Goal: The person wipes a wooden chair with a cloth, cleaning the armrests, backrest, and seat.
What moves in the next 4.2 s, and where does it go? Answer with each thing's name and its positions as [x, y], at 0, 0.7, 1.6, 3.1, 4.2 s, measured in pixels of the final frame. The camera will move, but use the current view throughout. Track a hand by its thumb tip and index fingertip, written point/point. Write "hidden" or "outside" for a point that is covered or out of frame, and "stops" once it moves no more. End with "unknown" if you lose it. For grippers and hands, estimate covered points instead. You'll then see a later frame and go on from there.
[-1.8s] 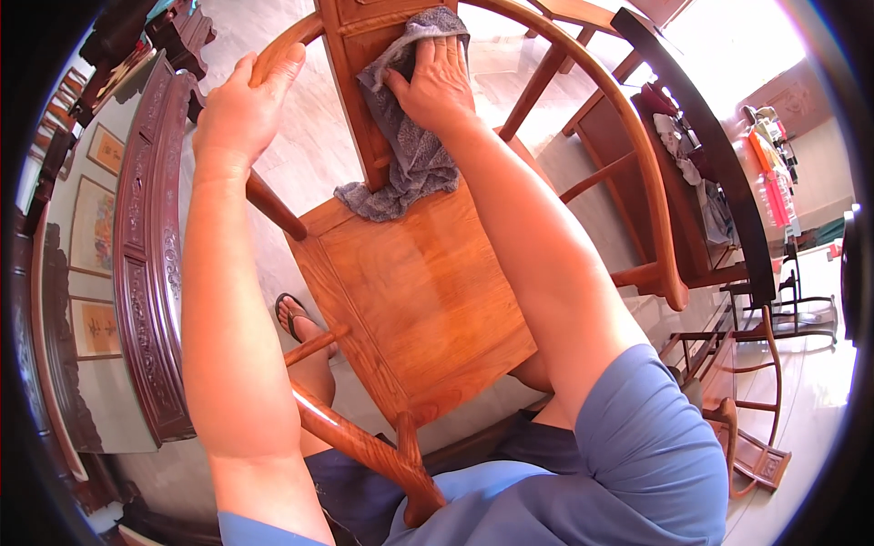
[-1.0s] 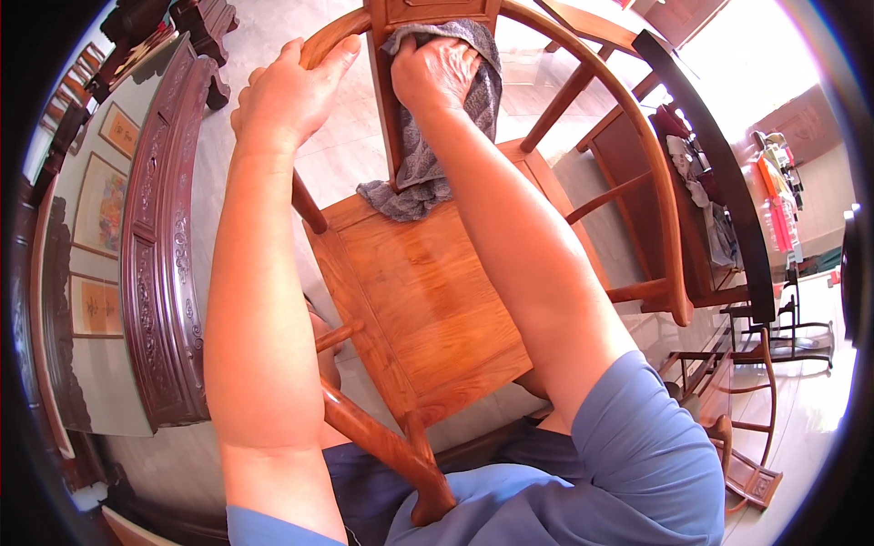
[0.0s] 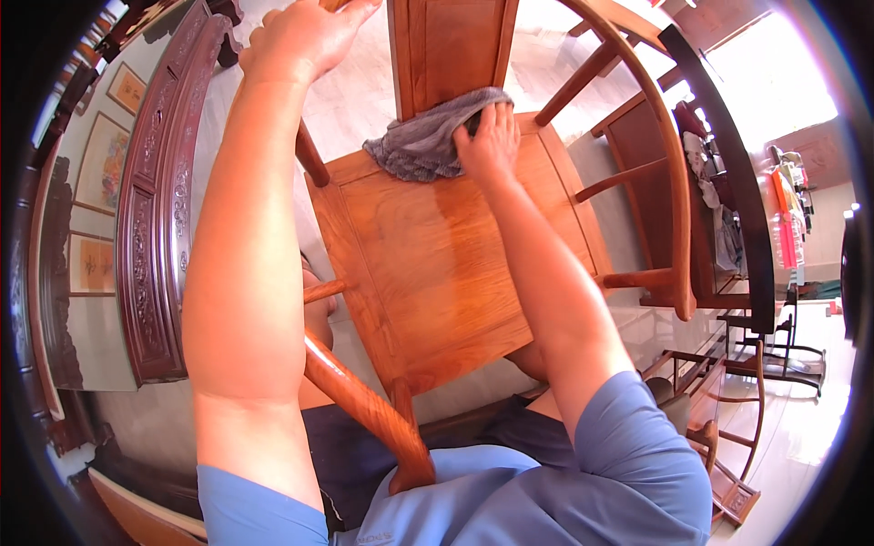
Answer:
grey cloth: [434, 136] [424, 146] [406, 150] [405, 147] [406, 142]
left hand: outside/[309, 3] outside [354, 12]/outside [357, 13]/outside [367, 18]/outside
right hand: [443, 128]/[473, 106] [470, 119]/[473, 104] [430, 120]/[424, 118] [424, 118]/[418, 113] [413, 88]/[416, 86]

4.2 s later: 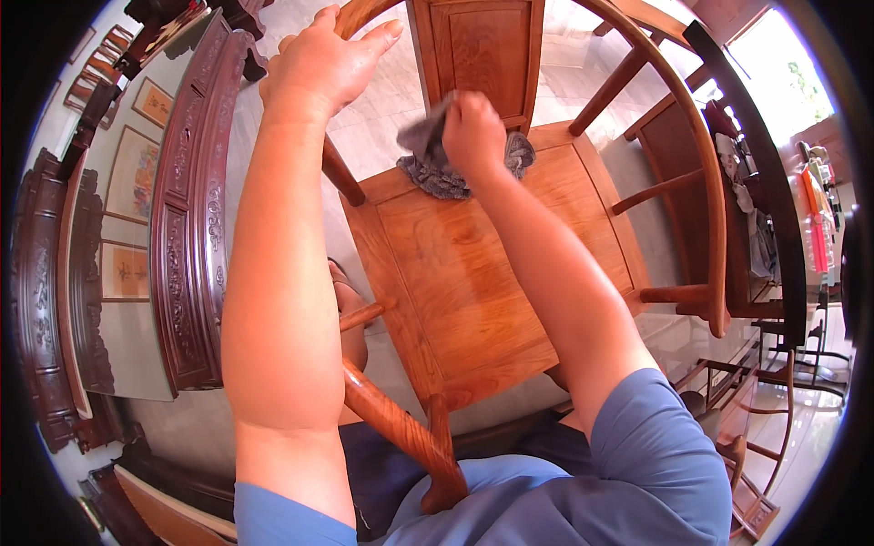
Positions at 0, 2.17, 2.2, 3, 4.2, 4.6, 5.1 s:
grey cloth: [444, 157] [444, 126] [436, 124] [438, 159] [434, 135] [459, 107] [474, 142]
right hand: [448, 102]/[451, 99] [433, 41]/[442, 52] [426, 20]/[436, 32] [443, 91]/[447, 97] [443, 87]/[446, 71] [467, 44]/[496, 6] [499, 107]/[536, 82]

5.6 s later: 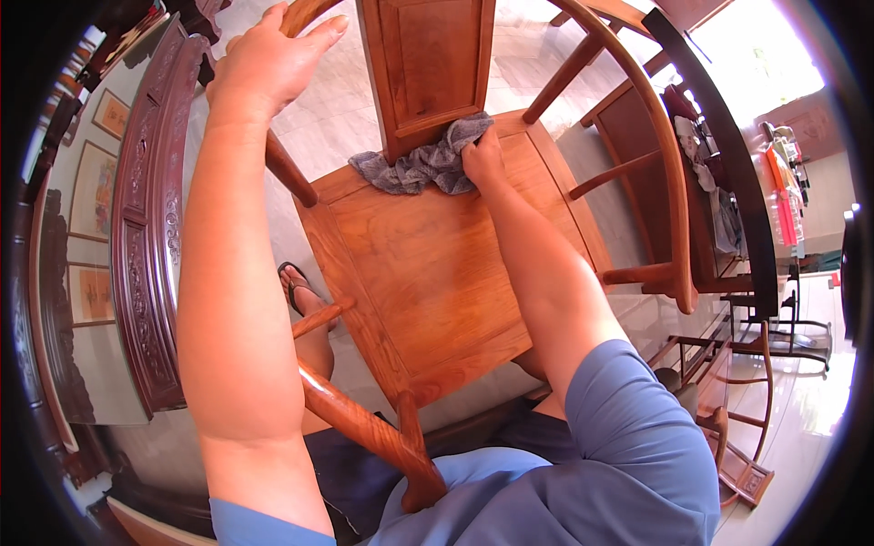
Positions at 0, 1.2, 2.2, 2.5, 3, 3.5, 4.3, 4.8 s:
grey cloth: [426, 161] [454, 185] [414, 192] [419, 198] [406, 186] [398, 182] [409, 185] [412, 184]
wooden horseshoe-back armchair: [437, 248] [460, 249] [436, 255] [432, 256] [444, 254] [463, 251] [444, 250] [442, 248]
left hand: [344, 23]/[279, 7] [379, 17]/outside [346, 18]/[304, 24] [329, 23]/[298, 23] [344, 18]/[316, 16] [297, 30]/[250, 4] [318, 25]/[274, 1] [339, 19]/[315, 12]
right hand: [468, 119]/[475, 108] [511, 138]/[513, 138] [459, 148]/[433, 144] [494, 123]/[480, 113] [420, 169]/[446, 140] [419, 167]/[453, 134] [436, 134]/[444, 141] [363, 202]/[371, 177]

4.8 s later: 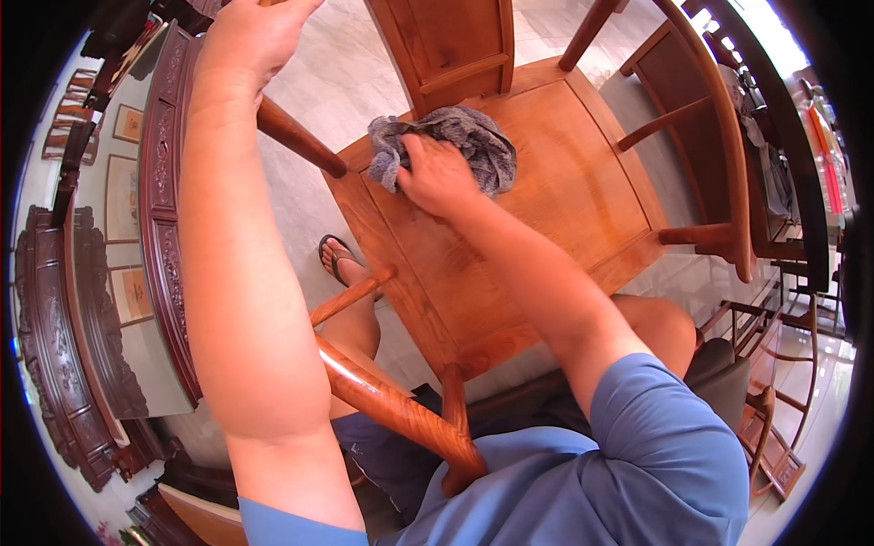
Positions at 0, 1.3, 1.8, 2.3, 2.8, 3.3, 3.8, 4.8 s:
grey cloth: [451, 143] [400, 149] [505, 240] [464, 209] [495, 169] [513, 185] [429, 233] [554, 164]
right hand: [399, 166]/[405, 139] [371, 152]/[360, 133] [507, 293]/[483, 256] [446, 264]/[418, 221] [440, 125]/[491, 97] [507, 130]/[501, 111] [403, 239]/[381, 222] [561, 106]/[571, 98]

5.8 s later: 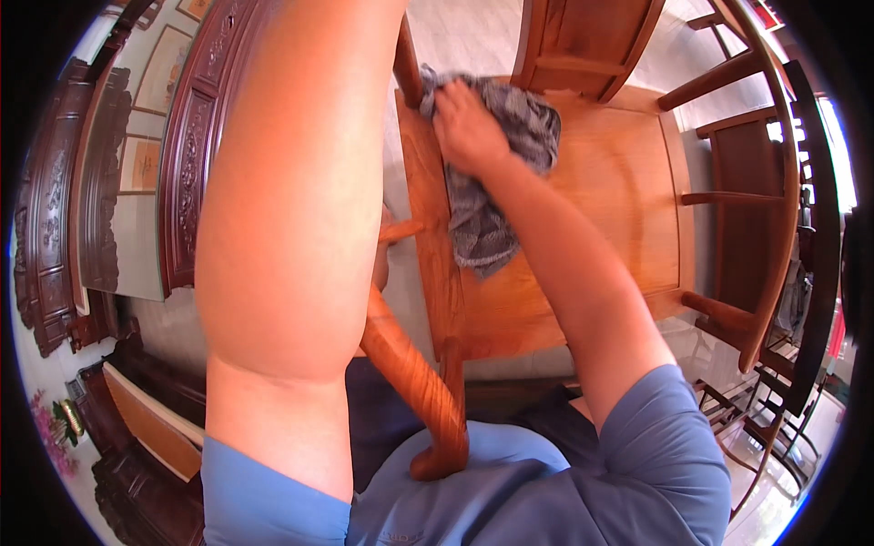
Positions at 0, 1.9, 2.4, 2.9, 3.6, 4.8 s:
grey cloth: [492, 157] [488, 281] [484, 288] [650, 261] [619, 140] [635, 197]
right hand: [438, 116]/[441, 88] [481, 358]/[446, 334] [448, 361]/[424, 320] [623, 251]/[649, 227] [607, 87]/[603, 73] [609, 174]/[654, 176]

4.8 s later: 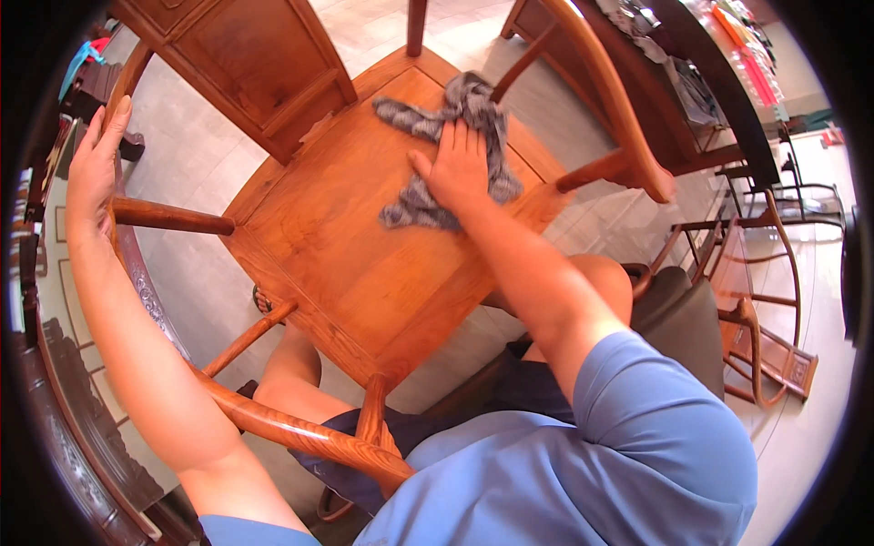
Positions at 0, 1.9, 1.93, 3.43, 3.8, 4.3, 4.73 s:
grey cloth: [453, 150] [434, 352] [437, 357] [484, 307] [339, 274] [427, 225] [563, 194]
wooden horseshoe-back armchair: [385, 212] [407, 237] [407, 237] [360, 164] [347, 158] [356, 156] [332, 165]
left hand: [131, 101]/[106, 107] [424, 467]/[394, 459] [424, 466]/[385, 465] [191, 248]/[145, 213] [197, 231]/[156, 206] [174, 240]/[150, 200] [144, 229]/[124, 185]
right hand: [416, 153]/[456, 119] [413, 334]/[417, 326] [422, 325]/[421, 321] [486, 270]/[474, 266] [336, 324]/[331, 310] [409, 198]/[410, 185] [614, 183]/[555, 154]

